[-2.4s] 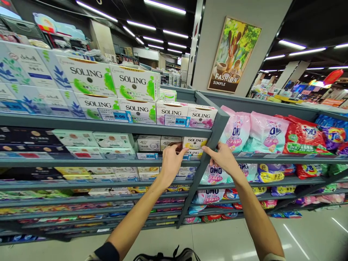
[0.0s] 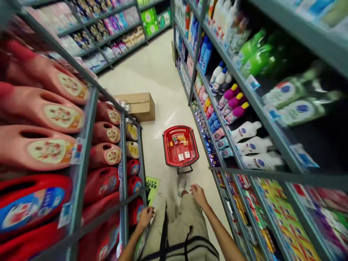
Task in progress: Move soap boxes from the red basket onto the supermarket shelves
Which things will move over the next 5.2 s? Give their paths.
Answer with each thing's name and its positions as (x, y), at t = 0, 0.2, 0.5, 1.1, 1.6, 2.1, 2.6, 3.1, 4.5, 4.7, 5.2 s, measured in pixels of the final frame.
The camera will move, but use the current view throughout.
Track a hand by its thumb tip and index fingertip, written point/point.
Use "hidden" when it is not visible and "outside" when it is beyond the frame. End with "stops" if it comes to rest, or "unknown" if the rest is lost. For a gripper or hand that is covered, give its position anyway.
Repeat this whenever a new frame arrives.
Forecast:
yellow soap box: (181, 137) (181, 137) (181, 137) (172, 143) (197, 146) outside hidden hidden outside outside outside
left hand: (158, 195)/(158, 201) (165, 167)/(166, 169) (171, 152)/(173, 153) (166, 147)/(167, 149) (196, 147)/(191, 146) outside unknown
right hand: (190, 186)/(190, 188) (183, 161)/(185, 160) (176, 150)/(177, 147) (173, 146)/(175, 142) (192, 156)/(204, 149) outside unknown

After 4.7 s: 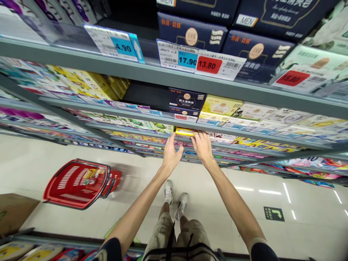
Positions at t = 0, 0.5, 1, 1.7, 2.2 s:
left hand: (181, 145)/(178, 133) (183, 142)/(187, 132) (181, 140)/(182, 131) (179, 135)/(181, 134) (174, 141)/(175, 136)

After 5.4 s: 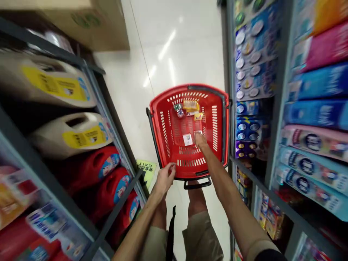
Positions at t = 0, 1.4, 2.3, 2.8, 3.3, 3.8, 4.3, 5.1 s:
yellow soap box: (190, 105) (190, 105) (191, 140) (191, 198) hidden hidden hidden hidden
left hand: (174, 168)/(176, 167) (177, 175)/(179, 173) (178, 165)/(181, 164) (176, 224)/(190, 205) unknown

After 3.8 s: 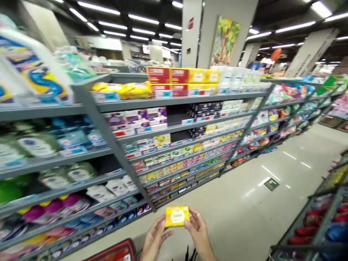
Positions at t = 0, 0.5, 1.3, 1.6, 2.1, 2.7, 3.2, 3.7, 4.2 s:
yellow soap box: (177, 216) (264, 179) (274, 141) (263, 140) (252, 148) (210, 169) (197, 183) (211, 161) (210, 152)
left hand: (164, 220)/(167, 215) (247, 182)/(241, 179) (266, 142)/(261, 143) (258, 144)/(251, 145) (247, 152)/(240, 155) (208, 173)/(202, 173) (195, 188)/(192, 186) (209, 168)/(205, 166) (210, 157)/(204, 152)
right hand: (186, 221)/(188, 208) (264, 186)/(257, 179) (276, 150)/(272, 148) (262, 145)/(255, 143) (250, 152)/(242, 148) (216, 168)/(210, 163) (204, 180)/(201, 174) (216, 164)/(212, 158) (213, 153)/(210, 148)

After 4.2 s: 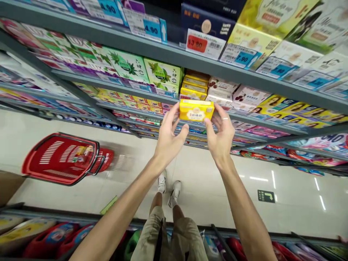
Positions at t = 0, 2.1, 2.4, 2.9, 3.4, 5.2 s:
yellow soap box: (196, 111) (198, 80) (198, 80) (197, 79) (197, 79) hidden
left hand: (190, 123)/(184, 102) (192, 96)/(194, 75) (192, 95)/(193, 76) (184, 101)/(186, 94) (185, 97)/(180, 91) unknown
right hand: (208, 119)/(214, 102) (209, 83)/(209, 83) (208, 81)/(210, 85) (205, 98)/(206, 91) (199, 98)/(203, 93) (146, 199)/(146, 203)

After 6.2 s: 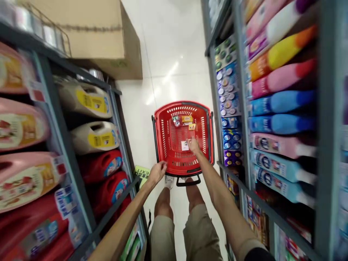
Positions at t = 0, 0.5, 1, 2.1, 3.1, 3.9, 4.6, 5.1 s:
yellow soap box: (186, 119) (185, 118) (184, 116) (181, 131) hidden hidden hidden hidden
left hand: (166, 165)/(167, 166) (181, 165)/(183, 163) (180, 162)/(182, 161) (171, 151)/(175, 153) unknown
right hand: (185, 139)/(187, 138) (186, 120)/(189, 119) (183, 114)/(183, 115) (186, 133)/(189, 133) unknown

